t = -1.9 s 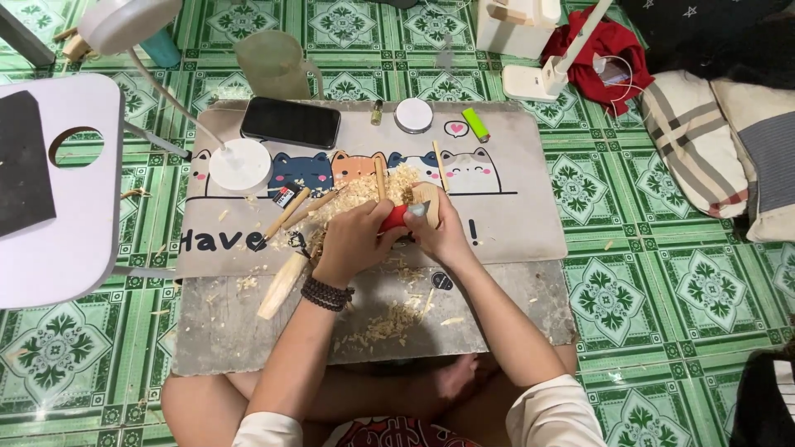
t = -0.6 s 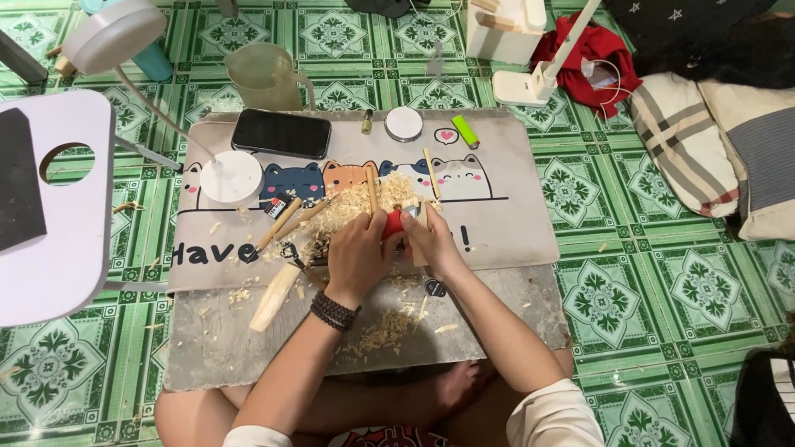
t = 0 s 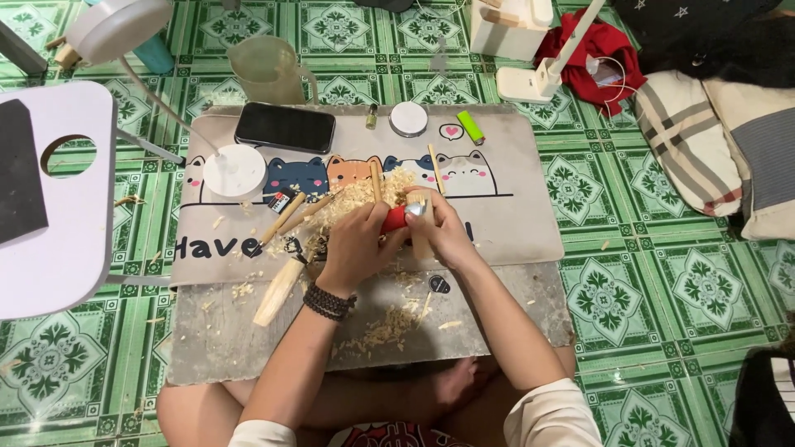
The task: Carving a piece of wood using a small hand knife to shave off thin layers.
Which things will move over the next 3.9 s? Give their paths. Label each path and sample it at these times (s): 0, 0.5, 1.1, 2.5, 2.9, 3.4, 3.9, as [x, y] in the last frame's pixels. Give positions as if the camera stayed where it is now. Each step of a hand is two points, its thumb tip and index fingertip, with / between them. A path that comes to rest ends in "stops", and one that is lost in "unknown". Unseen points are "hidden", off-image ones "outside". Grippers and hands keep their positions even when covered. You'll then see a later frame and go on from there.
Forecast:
left hand: [406, 233]/[386, 219] [403, 235]/[387, 220] [407, 236]/[389, 221] [398, 228]/[383, 213] [399, 219]/[392, 192] [406, 227]/[406, 198] [406, 222]/[409, 199]

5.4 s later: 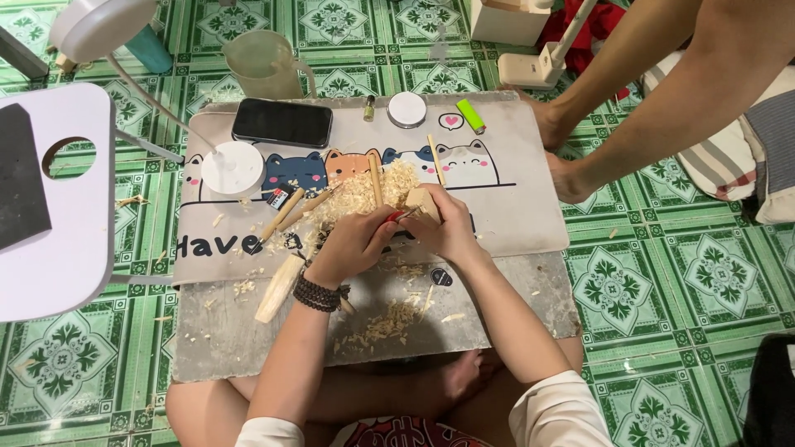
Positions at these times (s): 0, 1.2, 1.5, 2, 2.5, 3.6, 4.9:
left hand: [394, 222]/[400, 227] [401, 219]/[385, 244] [396, 213]/[382, 242] [398, 220]/[375, 219] [400, 221]/[375, 219] [405, 222]/[383, 211] [417, 219]/[402, 206]
right hand: [402, 224]/[414, 194] [401, 226]/[408, 204] [401, 220]/[407, 202] [397, 224]/[398, 184] [399, 219]/[401, 180] [407, 203]/[402, 195] [412, 194]/[410, 188]

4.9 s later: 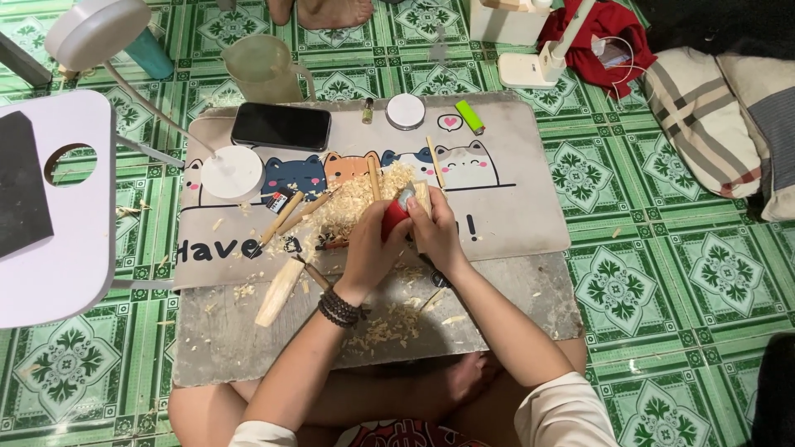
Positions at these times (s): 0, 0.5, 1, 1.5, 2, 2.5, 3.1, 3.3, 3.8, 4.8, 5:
red-handled carving knife: [395, 214] [391, 208] [392, 212] [367, 224] [389, 211] [386, 210] [390, 210] [390, 209] [387, 211] [393, 212] [394, 212]
left hand: [417, 223]/[402, 209] [407, 215]/[398, 195] [408, 224]/[395, 196] [348, 192]/[397, 197] [404, 224]/[392, 196] [398, 224]/[391, 195] [399, 223]/[388, 192] [401, 222]/[386, 192] stops
right hand: [411, 198]/[409, 191] [406, 202]/[416, 176] [407, 209]/[424, 163] [407, 210]/[420, 179] [412, 204]/[428, 171] [397, 211]/[424, 173] [396, 209]/[428, 171] [400, 209]/[429, 174] [397, 213]/[424, 175] [398, 204]/[413, 193] [399, 204]/[416, 195]

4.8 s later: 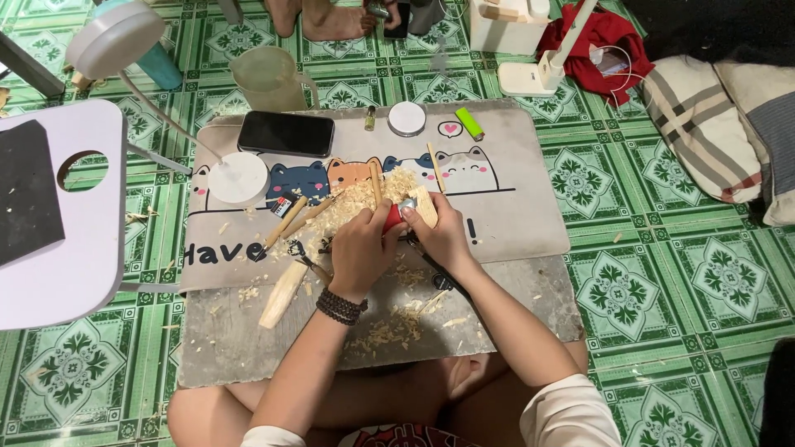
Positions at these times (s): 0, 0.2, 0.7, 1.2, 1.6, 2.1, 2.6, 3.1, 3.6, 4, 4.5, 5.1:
red-handled carving knife: [395, 216] [396, 216] [394, 215] [385, 207] [361, 210] [374, 217] [387, 220] stops
small notched wood block: [424, 206] [424, 206] [424, 207] [423, 203] [403, 212] [411, 209] [418, 206] stops
left hand: [408, 228]/[388, 202] [409, 227]/[390, 203] [409, 226]/[388, 201] [385, 207]/[401, 215] [385, 202]/[383, 204] [388, 222]/[374, 221] [402, 238]/[379, 223] [402, 232]/[384, 222] [403, 230]/[384, 218] [403, 227]/[385, 218] [398, 234]/[382, 220] [399, 234]/[384, 218]
right hand: [400, 208]/[415, 199] [402, 208]/[418, 200] [398, 207]/[413, 205] [399, 208]/[418, 193] [386, 226]/[397, 201] [400, 221]/[405, 201] [395, 222]/[412, 186] [399, 214]/[415, 185] [396, 211]/[413, 197] [399, 208]/[414, 204] [394, 217]/[410, 190] [396, 213]/[410, 185]

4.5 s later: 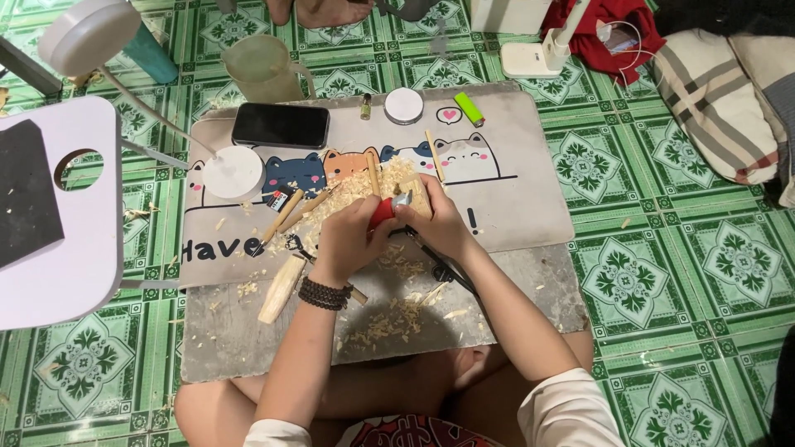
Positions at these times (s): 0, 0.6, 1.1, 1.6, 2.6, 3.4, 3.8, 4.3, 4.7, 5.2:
right hand: [391, 208]/[407, 180] [393, 204]/[408, 175] [393, 207]/[409, 176] [394, 203]/[410, 182] [393, 204]/[412, 179] [394, 208]/[404, 194] [394, 209]/[408, 191] [399, 205]/[416, 204] [401, 202]/[419, 207] [404, 199]/[419, 209]

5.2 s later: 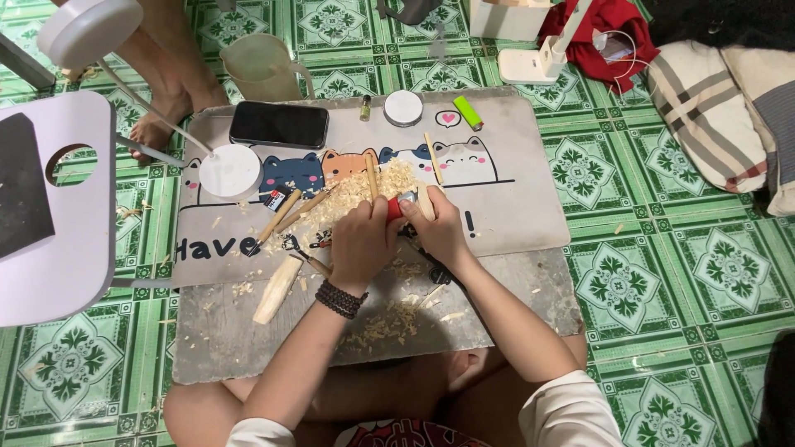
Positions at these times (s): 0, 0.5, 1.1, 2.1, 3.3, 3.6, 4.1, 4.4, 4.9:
left hand: [407, 221]/[383, 202] [411, 224]/[384, 207] [407, 221]/[383, 209] [400, 224]/[384, 198] [411, 229]/[391, 217] [407, 227]/[390, 214] [404, 227]/[388, 210] [404, 226]/[386, 213] [406, 224]/[384, 220]
right hand: [403, 201]/[417, 212] [407, 198]/[419, 212] [399, 197]/[403, 199] [402, 207]/[407, 182] [404, 200]/[413, 182] [404, 203]/[413, 180] [400, 207]/[408, 180] [401, 203]/[408, 186] [402, 197]/[404, 194]

